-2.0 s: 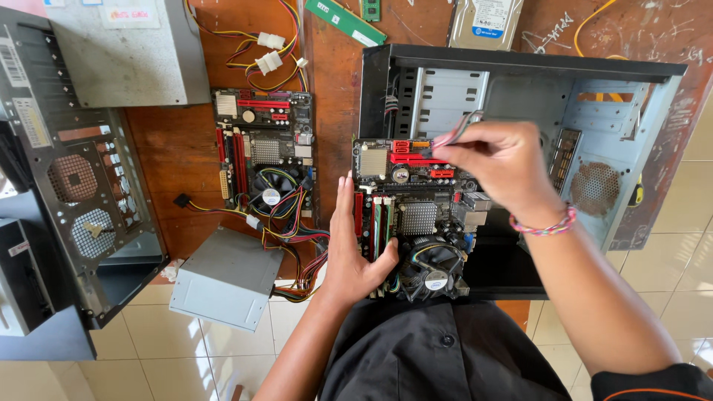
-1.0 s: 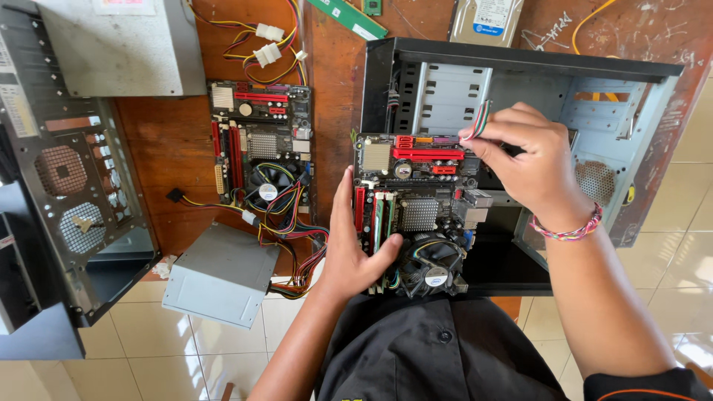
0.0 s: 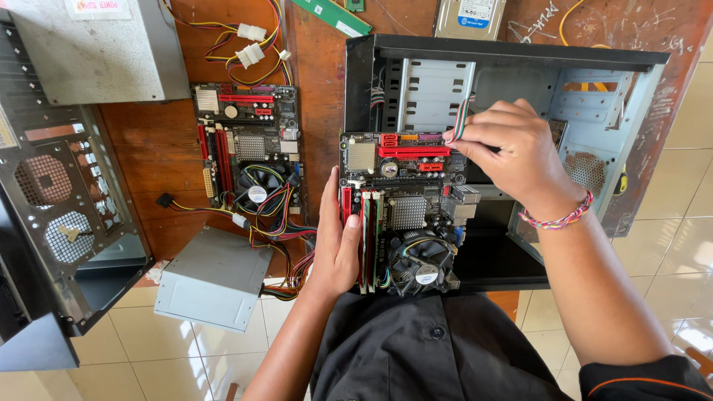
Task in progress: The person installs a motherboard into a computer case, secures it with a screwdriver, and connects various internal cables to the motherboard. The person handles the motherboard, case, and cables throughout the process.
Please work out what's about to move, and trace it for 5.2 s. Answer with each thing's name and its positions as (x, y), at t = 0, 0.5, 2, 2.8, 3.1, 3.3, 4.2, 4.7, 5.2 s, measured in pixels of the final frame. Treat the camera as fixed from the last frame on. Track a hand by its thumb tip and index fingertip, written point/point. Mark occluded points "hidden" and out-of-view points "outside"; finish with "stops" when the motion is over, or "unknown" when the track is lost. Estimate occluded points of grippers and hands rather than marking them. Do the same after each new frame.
red, white and green connector cable: (460, 119) (450, 120) (446, 122) (445, 123) (451, 120) stops
multicolored wire bundle with black connectors: hidden hidden (498, 195) (498, 195) (498, 195) (494, 157) (521, 212) (511, 231) (491, 265)
left hand: (352, 218)/(333, 172) (348, 214)/(337, 171) (345, 216)/(336, 174) (345, 216)/(337, 173) (352, 218)/(334, 172) (358, 216)/(338, 172) (361, 215)/(343, 172) (455, 253)/(475, 224) (454, 259)/(461, 248)
right hand: (454, 133)/(454, 139) (450, 137)/(458, 144) (449, 133)/(450, 135) (443, 138)/(439, 137) (469, 137)/(466, 127) (505, 147)/(501, 141) (533, 197)/(523, 181) (505, 232)/(506, 215) (508, 228)/(511, 211)

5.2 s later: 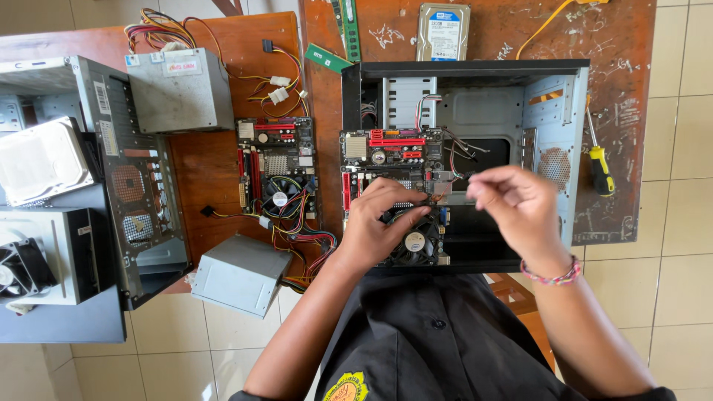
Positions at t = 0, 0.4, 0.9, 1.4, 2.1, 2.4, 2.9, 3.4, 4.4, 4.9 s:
multicolored wire bundle with black connectors: (441, 189) (433, 202) (434, 203) (444, 180) (418, 126) (417, 117) (421, 120) (424, 136) (420, 115) (420, 119)
left hand: (425, 208)/(428, 195) (428, 218)/(421, 207) (425, 219)/(427, 213) (371, 203)/(386, 197) (364, 162)/(377, 150) (374, 146)/(384, 133) (405, 128)/(413, 122) (421, 140)/(427, 128) (374, 137)/(383, 121) (404, 138)/(406, 132)
right hand: (469, 185)/(469, 173) (437, 206)/(434, 213) (440, 202)/(438, 210) (446, 189)/(437, 190) (414, 135)/(410, 129) (415, 125)/(411, 119) (421, 126)/(416, 129) (429, 132)/(431, 142) (421, 131)/(423, 125) (419, 132)/(420, 127)

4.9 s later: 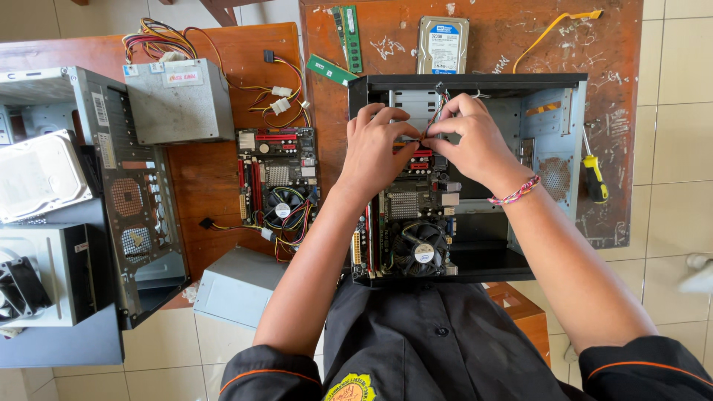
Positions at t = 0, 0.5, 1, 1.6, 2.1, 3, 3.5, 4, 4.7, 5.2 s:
multicolored wire bundle with black connectors: (432, 127) (438, 120) (450, 89) (530, 96) (541, 93) (522, 125) (525, 96) (458, 100) (412, 139) (412, 138)
left hand: (413, 145)/(415, 139) (414, 139)/(414, 136) (421, 92)/(427, 97) (426, 120)/(441, 94) (387, 125)/(402, 111) (460, 120)/(469, 113) (458, 120)/(457, 125) (504, 206)/(509, 181) (403, 148)/(408, 137) (410, 147)/(409, 142)
right hand: (427, 139)/(428, 135) (464, 113)/(462, 112) (468, 104)/(461, 102) (542, 89)/(536, 86) (565, 71)/(550, 78) (547, 108)/(539, 132) (571, 62)/(563, 82) (466, 85)/(469, 90) (422, 137)/(422, 136) (420, 140)/(425, 143)

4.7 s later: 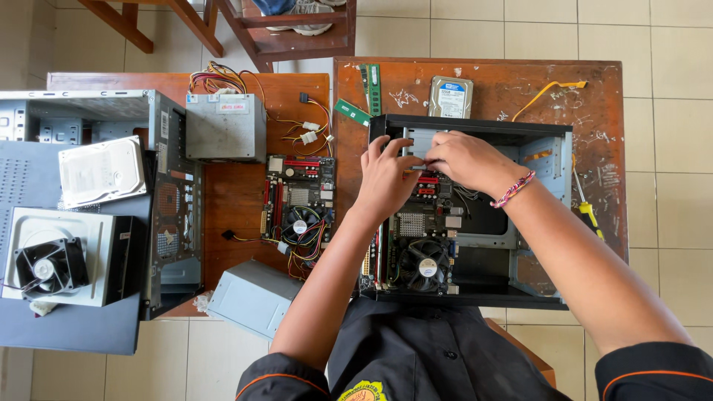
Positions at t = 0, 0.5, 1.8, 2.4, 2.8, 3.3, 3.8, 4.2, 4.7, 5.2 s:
multicolored wire bundle with black connectors: (423, 166) (423, 166) (420, 166) (420, 167) (431, 165) (437, 165) (445, 166) (452, 163) (430, 168) (440, 171)
left hand: (416, 173)/(420, 164) (421, 174)/(420, 170) (414, 169)/(419, 164) (422, 172)/(421, 171) (423, 170)/(422, 169) (433, 166)/(429, 169) (420, 163)/(436, 159) (403, 168)/(416, 159) (384, 181)/(386, 161) (383, 200)/(374, 168)
right hand: (432, 165)/(432, 165) (430, 167)/(435, 170) (436, 171)/(434, 167) (432, 166)/(434, 166) (439, 171)/(437, 169) (443, 172)/(435, 159) (444, 168)/(441, 171) (442, 164)/(442, 167) (431, 170)/(442, 179) (438, 168)/(429, 167)

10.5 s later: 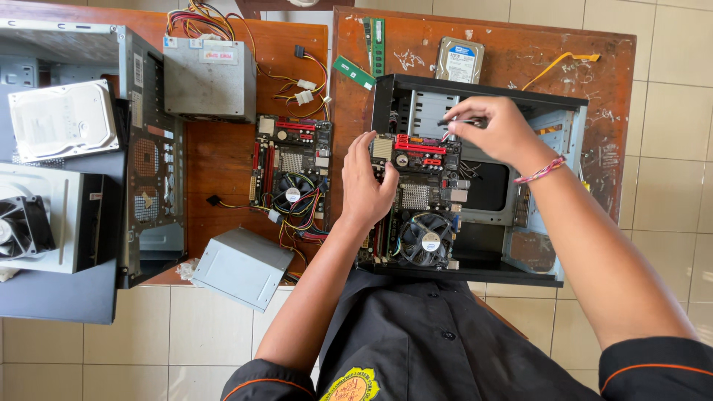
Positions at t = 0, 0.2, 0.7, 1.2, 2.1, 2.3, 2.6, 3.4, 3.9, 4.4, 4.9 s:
multicolored wire bundle with black connectors: (452, 123) (454, 125) (441, 139) (453, 123) (441, 133) (437, 138) stops
left hand: (387, 168)/(375, 133) (388, 168)/(377, 132) (428, 149)/(419, 142) (419, 130)/(422, 130) (391, 157)/(378, 118) stops
right hand: (449, 130)/(445, 119) (451, 115)/(451, 110) (430, 136)/(431, 119) (441, 129)/(438, 125) (436, 141)/(441, 141) (437, 139)/(445, 140) (436, 142)/(444, 139) (433, 140)/(441, 138) (434, 141)/(442, 140) stops

